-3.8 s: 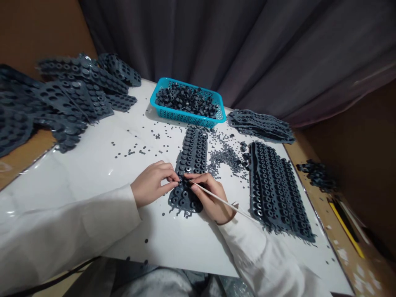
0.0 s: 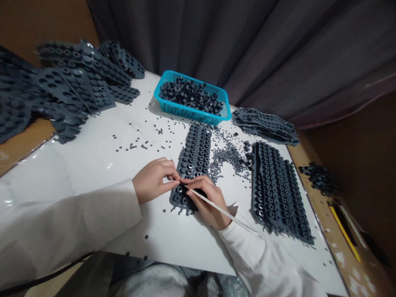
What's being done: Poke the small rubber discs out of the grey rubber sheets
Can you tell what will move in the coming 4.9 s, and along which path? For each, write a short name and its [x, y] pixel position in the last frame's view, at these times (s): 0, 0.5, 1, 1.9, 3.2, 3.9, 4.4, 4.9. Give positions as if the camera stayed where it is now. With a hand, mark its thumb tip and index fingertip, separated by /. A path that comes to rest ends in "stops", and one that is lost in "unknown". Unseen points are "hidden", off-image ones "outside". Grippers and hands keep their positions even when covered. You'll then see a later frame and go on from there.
flat white poking stick: [221, 210] [218, 218] [227, 207] [227, 210] [220, 221] [234, 201] [227, 210] [224, 215]
left hand: [179, 180]/[178, 183] [179, 180]/[178, 183] [174, 181]/[175, 182] [178, 187]/[177, 190] [179, 186]/[176, 190] [171, 184]/[177, 186] [176, 189]/[179, 188] [177, 188]/[177, 190]
right hand: [189, 191]/[187, 191] [190, 190]/[187, 193] [194, 188]/[194, 187] [189, 197]/[188, 197] [190, 194]/[185, 195] [199, 187]/[199, 187] [191, 197]/[189, 199] [188, 199]/[187, 198]

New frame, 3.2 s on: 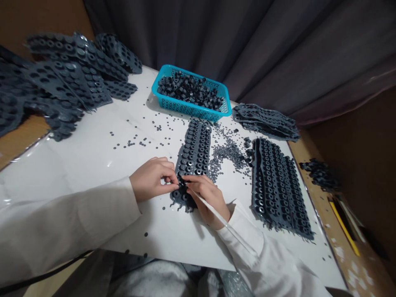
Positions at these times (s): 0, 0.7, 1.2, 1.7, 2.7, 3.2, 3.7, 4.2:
flat white poking stick: [220, 218] [235, 198] [227, 206] [224, 211] [219, 208] [208, 212] [221, 191] [208, 203]
left hand: [179, 183]/[175, 187] [170, 181]/[176, 183] [176, 186]/[179, 185] [176, 185]/[177, 187] [172, 182]/[176, 171] [171, 185]/[180, 164] stops
right hand: [189, 191]/[184, 192] [199, 184]/[198, 184] [190, 194]/[189, 196] [188, 196]/[186, 195] [190, 187]/[188, 186] [184, 185]/[182, 185] [194, 173]/[191, 171] [188, 176]/[182, 173]

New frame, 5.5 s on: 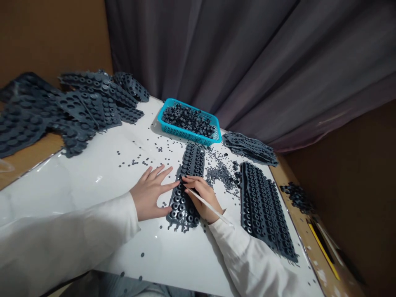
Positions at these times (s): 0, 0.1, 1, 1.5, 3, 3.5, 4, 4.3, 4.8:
flat white poking stick: [209, 206] [203, 208] [205, 214] [214, 202] [206, 207] [211, 191] [210, 193] [207, 194] [212, 185]
right hand: [187, 189]/[183, 190] [189, 188]/[184, 187] [186, 190]/[181, 189] [190, 189]/[186, 188] [186, 185]/[183, 184] [190, 178]/[188, 176] [188, 180]/[186, 179] [187, 179]/[185, 178] [191, 173]/[188, 172]

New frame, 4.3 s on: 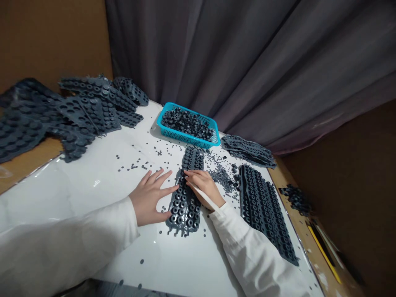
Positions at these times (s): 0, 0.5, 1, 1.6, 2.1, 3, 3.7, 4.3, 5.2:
flat white poking stick: [206, 198] [212, 189] [206, 193] [206, 183] [211, 175] [210, 170] [208, 164] [205, 169] [223, 163]
right hand: [187, 183]/[184, 182] [190, 176]/[187, 175] [189, 174]/[186, 174] [189, 172]/[186, 171] [193, 165]/[191, 164] [192, 163]/[190, 163] [192, 159]/[190, 158] [196, 154]/[193, 154] [207, 155]/[206, 156]

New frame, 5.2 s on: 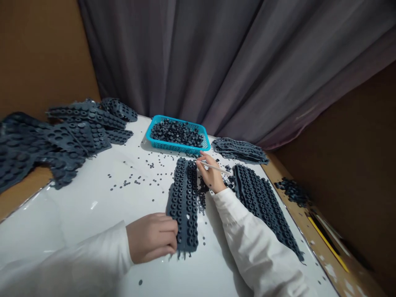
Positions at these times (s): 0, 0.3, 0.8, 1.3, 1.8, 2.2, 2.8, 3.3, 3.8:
grey perforated rubber sheet: [184, 200] [184, 207] [183, 209] [183, 209] [183, 209] [183, 209] [183, 209] [183, 209] [191, 193]
flat white poking stick: [213, 167] [203, 171] [198, 181] [199, 171] [199, 178] [202, 170] [199, 172] [212, 170] [238, 176]
left hand: [175, 248]/[173, 251] [175, 265]/[171, 264] [176, 270]/[169, 266] [173, 269]/[169, 266] [173, 269]/[168, 266] [173, 270]/[168, 267] [173, 271]/[168, 267] [173, 271]/[168, 267] [188, 222]/[186, 227]
right hand: [197, 161]/[197, 163] [184, 169]/[184, 169] [182, 170]/[179, 171] [184, 169]/[183, 169] [182, 170]/[180, 170] [186, 163]/[184, 163] [184, 166]/[181, 166] [200, 162]/[198, 162] [217, 172]/[217, 175]

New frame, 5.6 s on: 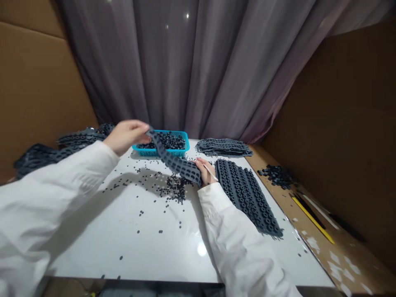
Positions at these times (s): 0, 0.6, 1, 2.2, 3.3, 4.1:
grey perforated rubber sheet: [171, 162] [168, 186] [168, 180] [180, 167] [210, 185] [219, 179]
flat white poking stick: [210, 172] [199, 178] [198, 184] [219, 167] hidden [226, 226]
left hand: [153, 129]/[150, 133] [143, 179]/[138, 181] [142, 167]/[136, 170] [156, 151]/[156, 143] [182, 178]/[183, 177] [224, 164]/[221, 156]
right hand: [196, 161]/[194, 160] [194, 178]/[203, 176] [208, 175]/[206, 171] [215, 166]/[221, 166] [244, 167]/[254, 174] [219, 199]/[232, 207]

